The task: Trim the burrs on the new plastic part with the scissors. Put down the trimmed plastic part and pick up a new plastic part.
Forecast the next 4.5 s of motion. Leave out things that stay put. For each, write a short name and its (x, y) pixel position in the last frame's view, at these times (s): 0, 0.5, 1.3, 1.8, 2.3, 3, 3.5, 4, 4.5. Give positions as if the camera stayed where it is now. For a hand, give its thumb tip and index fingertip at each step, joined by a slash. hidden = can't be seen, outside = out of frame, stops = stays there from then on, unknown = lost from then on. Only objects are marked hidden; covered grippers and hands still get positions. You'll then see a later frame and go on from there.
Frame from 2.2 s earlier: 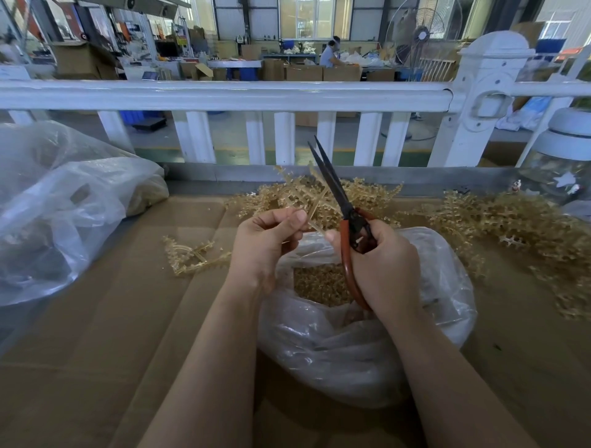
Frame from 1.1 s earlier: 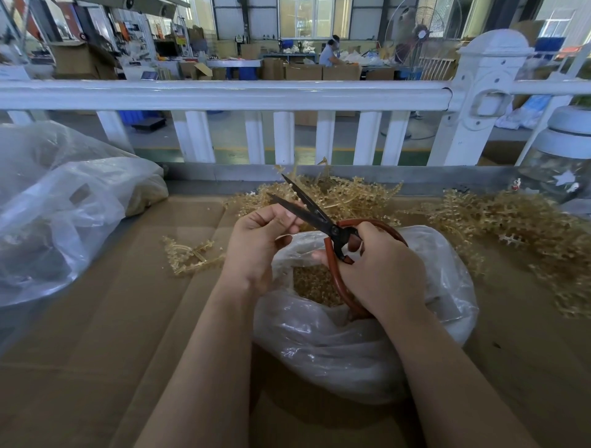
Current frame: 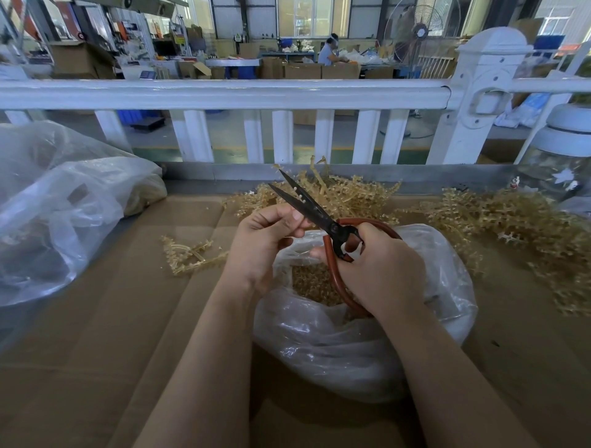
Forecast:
red-handled scissors: (334, 229) (334, 228) (333, 230) (333, 229) (333, 227) (351, 217) (352, 225) (350, 230) (349, 230)
gold plastic sprig: (307, 192) (308, 193) (302, 197) (301, 198) (299, 200) (227, 196) (183, 251) stops
left hand: (303, 214)/(309, 219) (306, 217)/(311, 225) (294, 211)/(299, 214) (297, 212)/(301, 214) (295, 212)/(301, 214) (197, 209)/(217, 189) (151, 237)/(119, 240) (292, 246)/(307, 217) (300, 250)/(299, 233)
right hand: (312, 245)/(350, 253) (313, 247)/(350, 253) (311, 246)/(347, 255) (312, 246)/(344, 249) (312, 247)/(350, 256) (331, 230)/(358, 246) (330, 233)/(359, 252) (342, 233)/(362, 257) (340, 233)/(364, 258)

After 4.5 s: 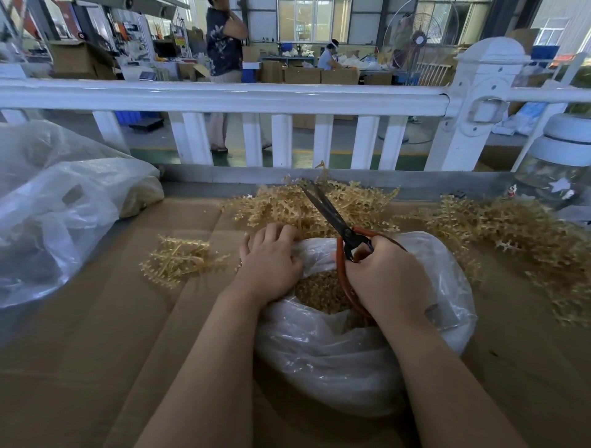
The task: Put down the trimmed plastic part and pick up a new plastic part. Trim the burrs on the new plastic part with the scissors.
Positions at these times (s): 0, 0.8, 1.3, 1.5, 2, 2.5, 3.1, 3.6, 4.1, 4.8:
red-handled scissors: (348, 236) (347, 235) (351, 230) (354, 227) (370, 216) (370, 215) (377, 213) (368, 215) (355, 219) (336, 236)
gold plastic sprig: hidden hidden (274, 210) (265, 199) (302, 209) (304, 208) (300, 209) (306, 218) (289, 200) (265, 195)
left hand: (298, 255)/(297, 237) (297, 252)/(304, 234) (270, 209)/(271, 206) (246, 191)/(236, 184) (288, 209)/(281, 196) (298, 203)/(279, 199) (321, 228)/(320, 228) (333, 252)/(336, 248) (310, 225)/(311, 220) (297, 216)/(293, 202)
right hand: (339, 238)/(362, 264) (337, 237)/(360, 262) (343, 232)/(363, 259) (345, 229)/(364, 258) (342, 223)/(338, 246) (342, 228)/(339, 245) (349, 220)/(347, 237) (339, 228)/(339, 238) (330, 228)/(345, 252) (314, 253)/(337, 241)

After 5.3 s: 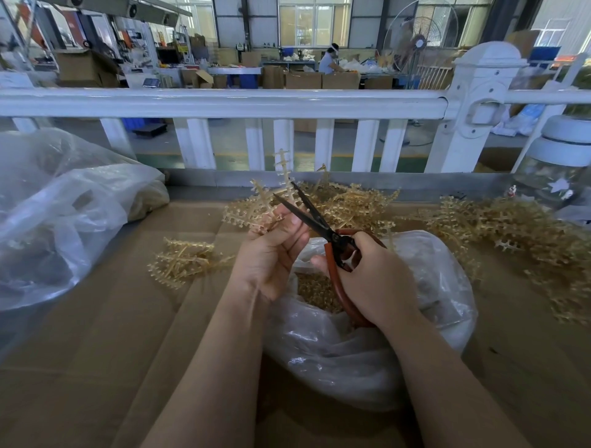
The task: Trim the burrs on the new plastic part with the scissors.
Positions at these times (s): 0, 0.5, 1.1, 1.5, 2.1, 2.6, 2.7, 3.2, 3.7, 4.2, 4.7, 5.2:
red-handled scissors: (333, 239) (333, 239) (333, 238) (333, 237) (352, 223) (366, 217) (366, 217) (354, 221) (349, 222) (331, 240) stops
gold plastic sprig: (270, 200) (270, 199) (269, 199) (269, 199) (298, 210) (317, 207) (319, 207) (307, 219) (299, 217) (275, 210) stops
left hand: (301, 219)/(300, 209) (301, 220)/(297, 210) (301, 219)/(296, 207) (300, 219)/(293, 206) (325, 236)/(315, 219) (313, 221)/(305, 197) (289, 207)/(302, 201) (332, 240)/(322, 239) (318, 225)/(320, 228) (295, 216)/(286, 222) stops
right hand: (311, 257)/(336, 249) (312, 258)/(342, 260) (312, 254)/(345, 263) (316, 254)/(346, 263) (330, 234)/(339, 254) (341, 234)/(343, 245) (342, 237)/(342, 245) (332, 239)/(336, 250) (329, 238)/(334, 247) (310, 260)/(334, 256) (310, 260)/(338, 261) (310, 260)/(340, 262)

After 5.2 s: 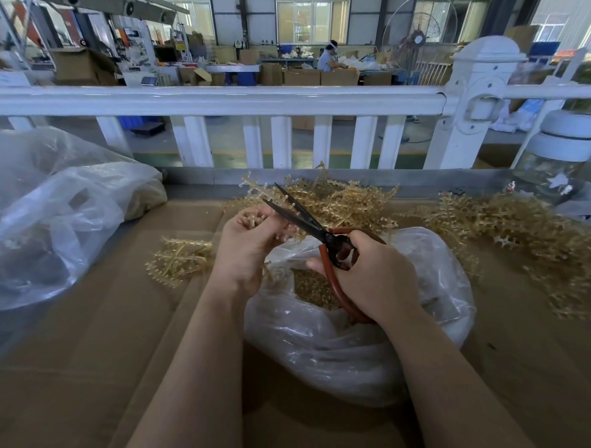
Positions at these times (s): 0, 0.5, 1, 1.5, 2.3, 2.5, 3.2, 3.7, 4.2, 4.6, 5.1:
gold plastic sprig: (271, 211) (270, 210) (277, 213) (284, 217) (289, 222) (290, 224) (287, 231) (292, 233) (293, 233) (295, 237) (294, 240)
left hand: (294, 215)/(286, 220) (292, 216)/(287, 219) (292, 227)/(289, 223) (300, 227)/(290, 220) (299, 230)/(302, 224) (304, 231)/(302, 224) (290, 218)/(293, 220) (304, 234)/(306, 232) (298, 227)/(304, 225) (301, 226)/(307, 223) (302, 224)/(306, 231)

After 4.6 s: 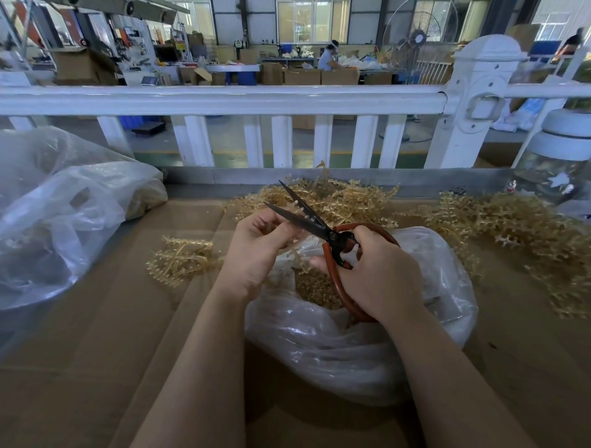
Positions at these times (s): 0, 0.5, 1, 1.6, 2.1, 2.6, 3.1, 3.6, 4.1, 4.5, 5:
red-handled scissors: (332, 237) (332, 237) (331, 237) (331, 237) (331, 237) (332, 237) (331, 238) (337, 230) (362, 218) (365, 214) (361, 216)
gold plastic sprig: (295, 236) (295, 239) (296, 244) (296, 245) (297, 246) (300, 249) (299, 250) (302, 254) (317, 244) (311, 235) (313, 227)
left hand: (302, 226)/(308, 223) (303, 224)/(307, 231) (301, 227)/(306, 226) (300, 224)/(308, 227) (297, 222)/(310, 223) (300, 224)/(309, 227) (298, 225)/(308, 226) (298, 222)/(306, 230) (312, 241)/(303, 228) (325, 252)/(326, 249) (322, 233)/(324, 242)
right hand: (311, 255)/(347, 255) (313, 253)/(347, 259) (312, 254)/(343, 254) (312, 256)/(341, 258) (312, 257)/(343, 257) (312, 257)/(342, 258) (310, 257)/(343, 260) (321, 243)/(344, 263) (336, 234)/(340, 247) (337, 226)/(341, 240) (326, 238)/(335, 236)

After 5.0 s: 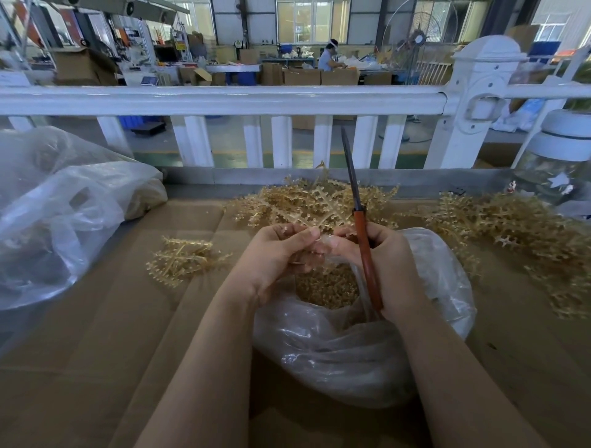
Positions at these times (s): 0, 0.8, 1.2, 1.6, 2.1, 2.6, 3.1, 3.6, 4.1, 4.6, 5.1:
red-handled scissors: (360, 216) (352, 215) (332, 227) (331, 237) (330, 239) (329, 240) (328, 241) stops
gold plastic sprig: (312, 227) (306, 220) (274, 204) (265, 197) (265, 197) (263, 196) (264, 201) (262, 203) (262, 202) (255, 207) (266, 219)
left hand: (322, 233)/(323, 242) (324, 248)/(322, 240) (299, 224)/(290, 221) (288, 218)/(286, 219) (293, 218)/(297, 212) (292, 217)/(294, 213) (290, 226)/(288, 226) (290, 230)/(289, 226) (284, 223)/(290, 223) (278, 225)/(282, 225) (288, 234)/(299, 232)
right hand: (326, 238)/(334, 236) (325, 241)/(337, 240) (312, 250)/(331, 252) (312, 255)/(338, 248) (310, 257)/(333, 247) (309, 257)/(337, 254) (310, 258)/(333, 251) (308, 261)/(330, 253) (309, 259)/(332, 252) (312, 257)/(338, 253) (310, 260)/(332, 251)

